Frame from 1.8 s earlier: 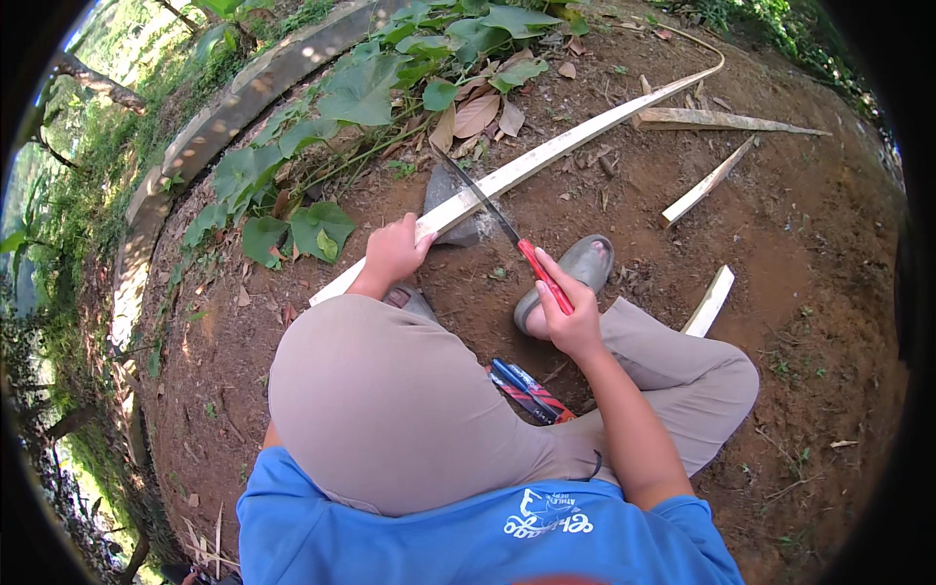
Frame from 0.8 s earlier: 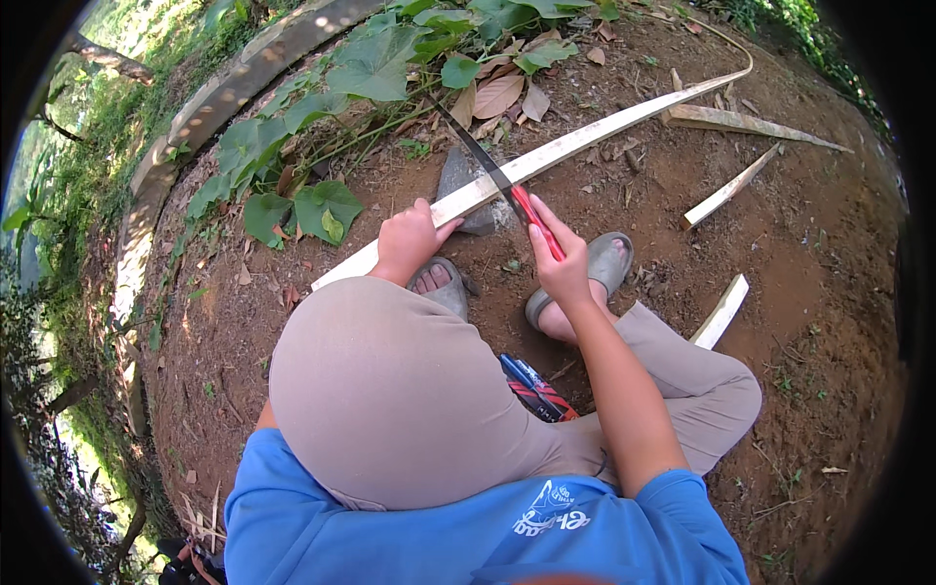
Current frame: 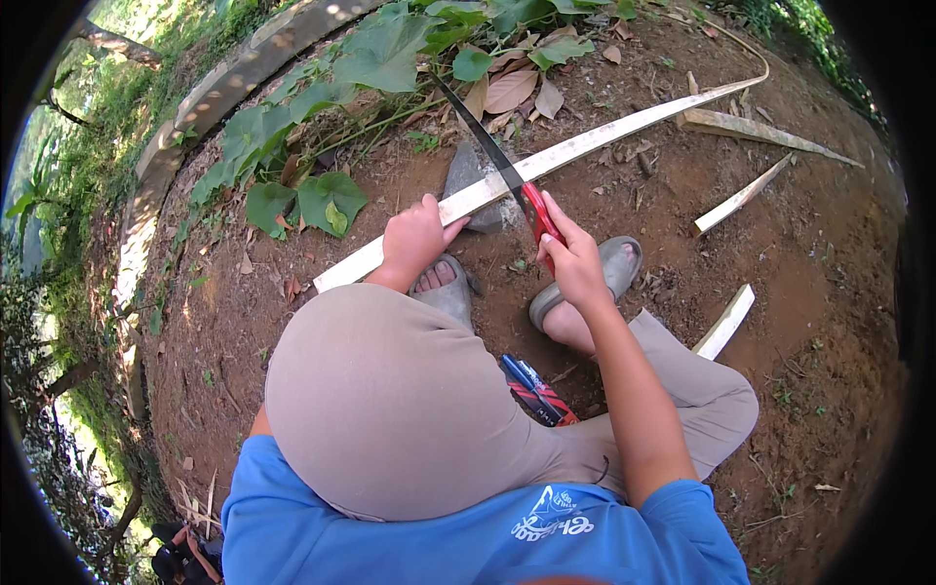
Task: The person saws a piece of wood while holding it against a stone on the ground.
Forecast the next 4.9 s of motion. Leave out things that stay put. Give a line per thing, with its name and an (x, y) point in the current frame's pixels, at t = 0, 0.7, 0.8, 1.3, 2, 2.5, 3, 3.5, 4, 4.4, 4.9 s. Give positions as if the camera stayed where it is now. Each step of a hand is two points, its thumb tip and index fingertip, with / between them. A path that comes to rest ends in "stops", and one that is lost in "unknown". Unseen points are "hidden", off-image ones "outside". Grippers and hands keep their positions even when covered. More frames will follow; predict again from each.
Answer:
red-handled hand saw: (507, 171) (507, 175) (512, 183) (519, 195) (555, 241) (556, 227) (540, 226) (516, 248) (526, 263) (532, 229) (518, 199)
long pale wooden strip: (565, 151) (557, 154) (560, 154) (556, 152) (557, 144) (545, 150) (549, 151) (575, 150) (583, 178) (578, 166) (578, 165)
left hand: (466, 221)/(428, 218) (467, 222)/(431, 216) (466, 222)/(430, 216) (468, 221)/(431, 214) (464, 216)/(428, 210) (466, 216)/(431, 211) (461, 217)/(427, 206) (444, 213)/(416, 202) (455, 209)/(421, 193) (461, 213)/(422, 201) (460, 215)/(423, 203)
right hand: (543, 236)/(542, 194) (535, 230)/(538, 191) (539, 240)/(540, 201) (549, 252)/(548, 216) (588, 314)/(589, 275) (588, 263)/(583, 220) (563, 295)/(566, 253) (510, 322)/(530, 272) (515, 348)/(544, 286) (542, 286)/(552, 248) (533, 252)/(538, 215)

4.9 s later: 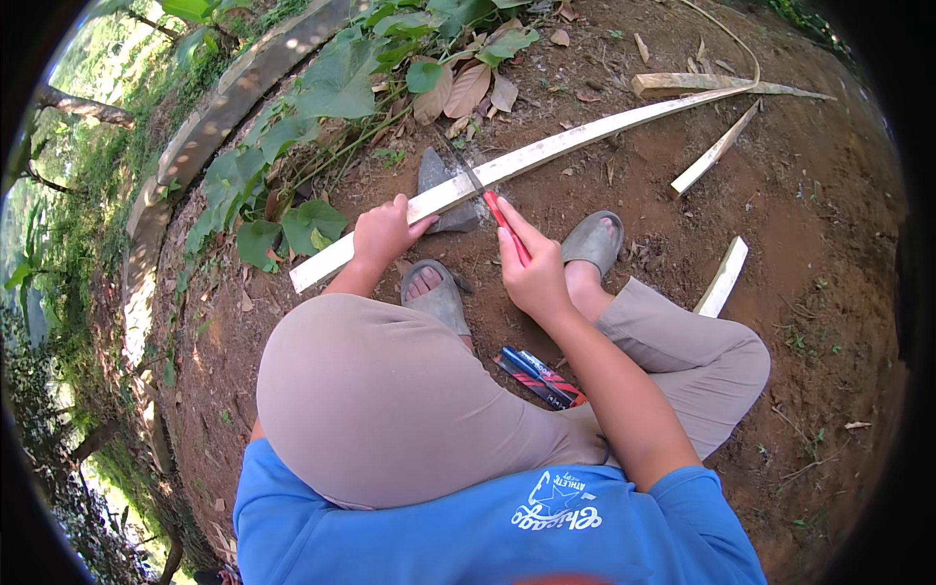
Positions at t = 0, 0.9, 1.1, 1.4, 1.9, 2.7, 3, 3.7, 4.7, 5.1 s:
red-handled hand saw: (483, 193) (492, 198) (492, 197) (484, 187) (486, 188) (489, 193) (512, 223) (509, 231) (486, 190) (481, 186)
right hand: (506, 241)/(505, 204) (507, 242)/(509, 210) (509, 235)/(506, 204) (501, 226)/(500, 203) (498, 220)/(493, 196) (507, 232)/(501, 203) (528, 268)/(523, 239) (521, 263)/(514, 232) (517, 249)/(509, 218) (505, 234)/(500, 203)

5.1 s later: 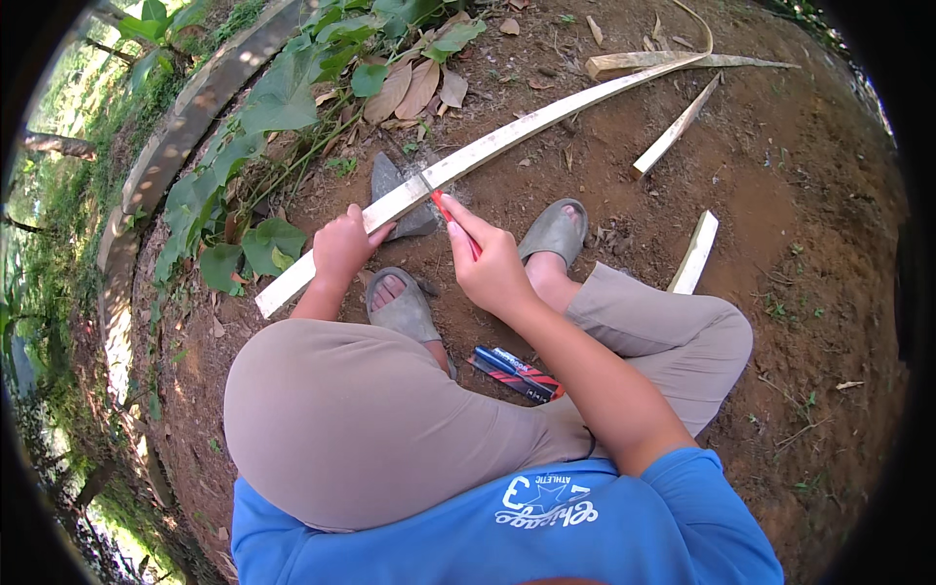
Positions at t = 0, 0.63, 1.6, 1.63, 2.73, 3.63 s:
red-handled hand saw: (431, 189) (460, 227) (437, 201) (431, 190) (442, 201) (424, 178)
right hand: (461, 236)/(454, 204) (486, 270)/(475, 236) (477, 232)/(465, 204) (471, 229)/(460, 201) (470, 238)/(471, 209) (451, 211)/(452, 187)

